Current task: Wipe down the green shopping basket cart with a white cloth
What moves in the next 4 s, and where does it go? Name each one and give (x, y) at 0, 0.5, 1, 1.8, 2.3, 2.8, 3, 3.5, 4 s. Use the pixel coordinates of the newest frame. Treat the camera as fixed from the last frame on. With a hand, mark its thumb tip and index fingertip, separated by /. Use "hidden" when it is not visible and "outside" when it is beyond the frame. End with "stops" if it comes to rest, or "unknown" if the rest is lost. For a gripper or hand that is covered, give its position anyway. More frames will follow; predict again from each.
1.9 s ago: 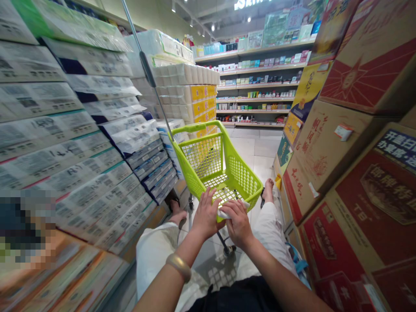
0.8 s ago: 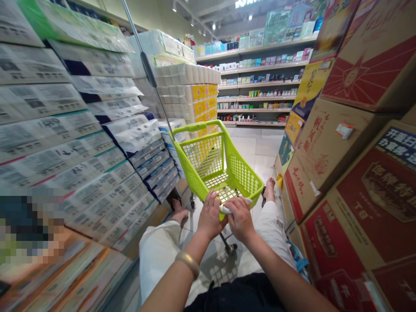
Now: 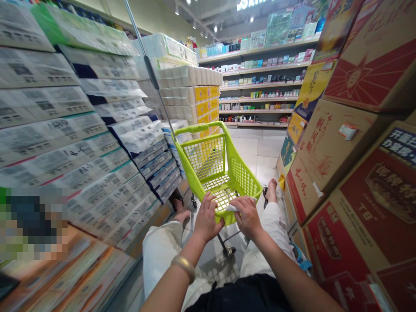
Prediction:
white cloth: (235, 206) (224, 212) (227, 211) (224, 214) (230, 211) (247, 198) (224, 214) (240, 202) (244, 200)
right hand: (236, 209)/(229, 206) (223, 217)/(216, 213) (227, 214)/(221, 210) (223, 219)/(215, 214) (230, 215)/(223, 210) (248, 201)/(242, 197) (224, 216)/(217, 213) (240, 205)/(234, 201) (244, 203)/(238, 198)

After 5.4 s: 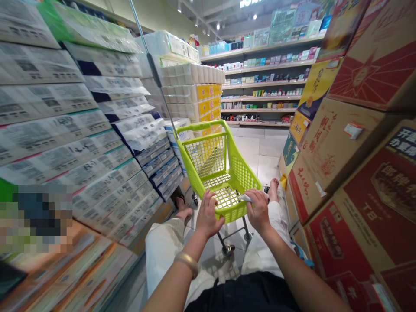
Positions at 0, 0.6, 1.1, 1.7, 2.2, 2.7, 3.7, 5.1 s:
white cloth: (247, 198) (245, 199) (237, 205) (228, 211) (229, 212) (245, 201) (226, 214) (233, 209)
right hand: (248, 200)/(242, 196) (246, 202)/(240, 198) (239, 208)/(232, 204) (229, 214)/(222, 210) (230, 214)/(223, 210) (246, 204)/(239, 200) (227, 216)/(219, 213) (234, 212)/(226, 208)

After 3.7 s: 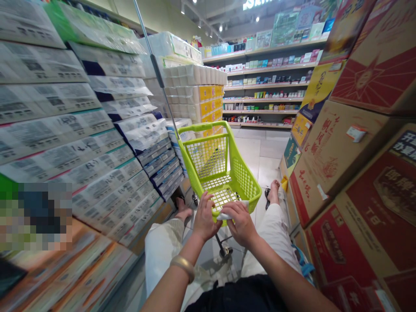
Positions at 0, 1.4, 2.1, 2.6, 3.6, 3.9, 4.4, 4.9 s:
white cloth: (227, 215) (233, 210) (240, 207) (227, 215) (249, 202) (229, 214) (249, 201) (249, 201)
right hand: (228, 217)/(220, 214) (235, 213)/(227, 209) (242, 209)/(235, 205) (230, 217)/(221, 214) (251, 203)/(244, 199) (231, 217)/(223, 212) (251, 204)/(244, 199) (249, 203)/(243, 199)

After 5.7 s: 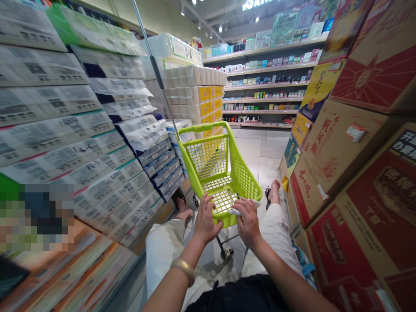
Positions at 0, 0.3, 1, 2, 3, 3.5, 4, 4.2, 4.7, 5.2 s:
green shopping basket cart: (218, 172) (218, 172) (218, 173) (218, 172) (222, 173) (223, 169) (227, 173) stops
white cloth: (237, 210) (225, 217) (256, 198) (244, 206) (242, 207) (221, 225) (236, 200) (229, 211) stops
left hand: (217, 220)/(217, 210) (221, 217)/(218, 210) (218, 221)/(217, 211) (218, 221)/(218, 210) (203, 214)/(207, 199) (215, 227)/(217, 203) (215, 229)/(218, 209) (216, 228)/(218, 210) (215, 229)/(218, 210) (213, 231)/(218, 214)
right hand: (238, 212)/(231, 209) (224, 221)/(216, 216) (257, 200)/(251, 197) (245, 207)/(238, 203) (244, 209)/(238, 205) (223, 226)/(212, 223) (237, 202)/(228, 200) (229, 217)/(219, 215) (231, 218)/(221, 216) (227, 218)/(216, 217)

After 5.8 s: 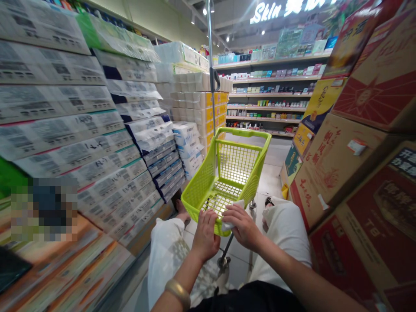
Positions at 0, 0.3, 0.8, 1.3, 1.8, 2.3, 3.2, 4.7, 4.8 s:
white cloth: (231, 217) (236, 205) (235, 206) (233, 209) (231, 212) (230, 210) (234, 197) (230, 196) (226, 208)
left hand: (215, 236)/(221, 219) (215, 236)/(221, 218) (214, 237)/(221, 218) (213, 237)/(220, 218) (213, 236)/(219, 218) (211, 235)/(217, 217) (208, 234)/(214, 217) stops
right hand: (231, 224)/(221, 221) (235, 210)/(226, 207) (236, 210)/(227, 206) (234, 213)/(224, 209) (232, 216)/(223, 212) (231, 214)/(222, 212) (234, 202)/(226, 200) (231, 201)/(223, 198) (227, 212)/(218, 210)

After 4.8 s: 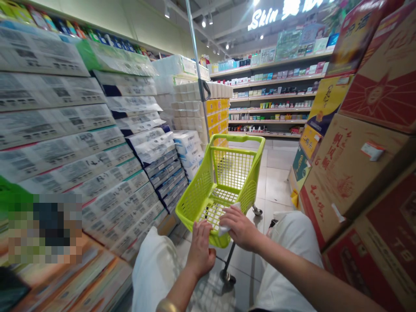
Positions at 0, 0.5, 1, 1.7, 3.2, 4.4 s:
white cloth: (228, 223) (223, 230) (225, 228) (231, 211) (228, 225) (220, 212)
left hand: (208, 250)/(214, 229) (209, 250)/(215, 229) (209, 249)/(215, 229) (208, 249)/(215, 230) (212, 251)/(217, 230) (191, 243)/(198, 230)
right hand: (229, 227)/(219, 225) (225, 233)/(214, 230) (229, 233)/(218, 231) (234, 214)/(224, 209) (230, 224)/(219, 222) (220, 214)/(217, 213)

